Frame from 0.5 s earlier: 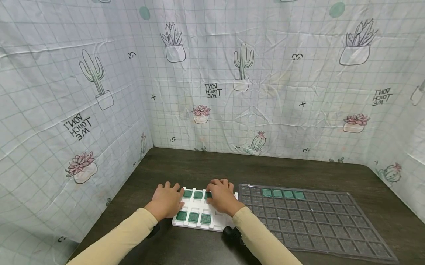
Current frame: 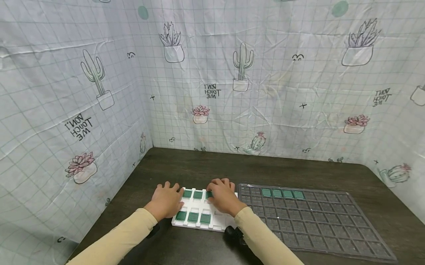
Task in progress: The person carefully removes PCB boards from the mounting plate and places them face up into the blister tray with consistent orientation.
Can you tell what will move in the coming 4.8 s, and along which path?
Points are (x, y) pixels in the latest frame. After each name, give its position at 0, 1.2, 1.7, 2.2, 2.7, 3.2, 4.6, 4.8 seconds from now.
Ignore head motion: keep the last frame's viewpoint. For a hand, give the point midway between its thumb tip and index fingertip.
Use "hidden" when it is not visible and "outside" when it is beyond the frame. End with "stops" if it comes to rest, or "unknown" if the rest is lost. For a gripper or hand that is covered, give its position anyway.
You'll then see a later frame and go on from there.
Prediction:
small green square PCB: (209, 194) (219, 191) (223, 192) (230, 191) (237, 191) (245, 190) (261, 192) (264, 192)
right hand: (210, 196) (220, 193) (225, 194) (231, 193) (237, 193) (246, 192) (262, 193) (264, 193)

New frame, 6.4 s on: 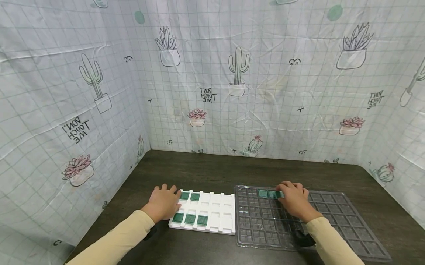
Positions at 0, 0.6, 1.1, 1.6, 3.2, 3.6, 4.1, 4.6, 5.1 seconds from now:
small green square PCB: (280, 194) (284, 194) (290, 194) (295, 194) (306, 195) (306, 196) (305, 196) stops
right hand: (280, 196) (285, 195) (290, 196) (296, 196) (308, 196) (309, 196) (309, 195) (305, 197) (300, 198)

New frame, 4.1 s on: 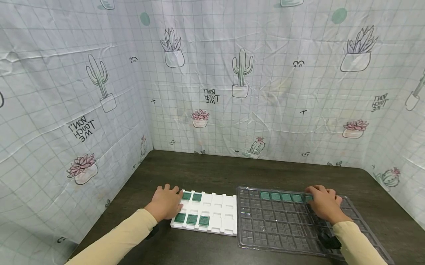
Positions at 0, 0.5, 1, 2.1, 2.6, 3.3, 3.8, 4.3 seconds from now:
right hand: (311, 197) (308, 199) (302, 200) (284, 201) (275, 202) (265, 202) (256, 203) (244, 204)

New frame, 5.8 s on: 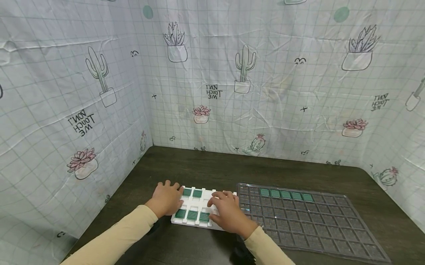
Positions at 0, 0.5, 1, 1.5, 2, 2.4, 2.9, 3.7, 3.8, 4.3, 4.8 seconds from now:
small green square PCB: (204, 216) (204, 216) (204, 216) (205, 215) (211, 214) (217, 212) (226, 209) (241, 207) (243, 207) (252, 205) (260, 204)
right hand: (212, 212) (208, 216) (207, 218) (207, 217) (213, 215) (219, 214) (228, 211) (242, 209) (244, 209) (254, 207) (262, 205)

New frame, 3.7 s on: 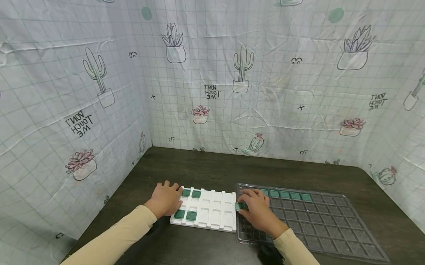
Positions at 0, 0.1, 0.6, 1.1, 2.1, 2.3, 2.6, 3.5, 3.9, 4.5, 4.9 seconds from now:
small green square PCB: (240, 207) (242, 207) (251, 205) (259, 204) (266, 199) stops
right hand: (241, 209) (243, 209) (252, 207) (261, 204) (268, 202) (268, 202) (267, 201) (267, 202) (266, 201) (254, 199) (246, 199)

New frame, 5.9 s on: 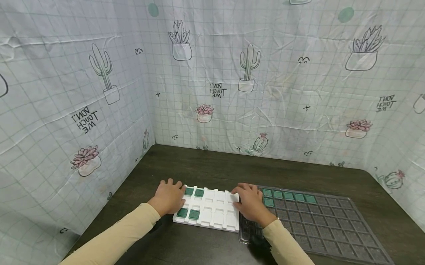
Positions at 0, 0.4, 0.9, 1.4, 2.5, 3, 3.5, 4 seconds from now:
right hand: (235, 200) (232, 199) (226, 200) (221, 200) (211, 197) (208, 195) (202, 194) (200, 194)

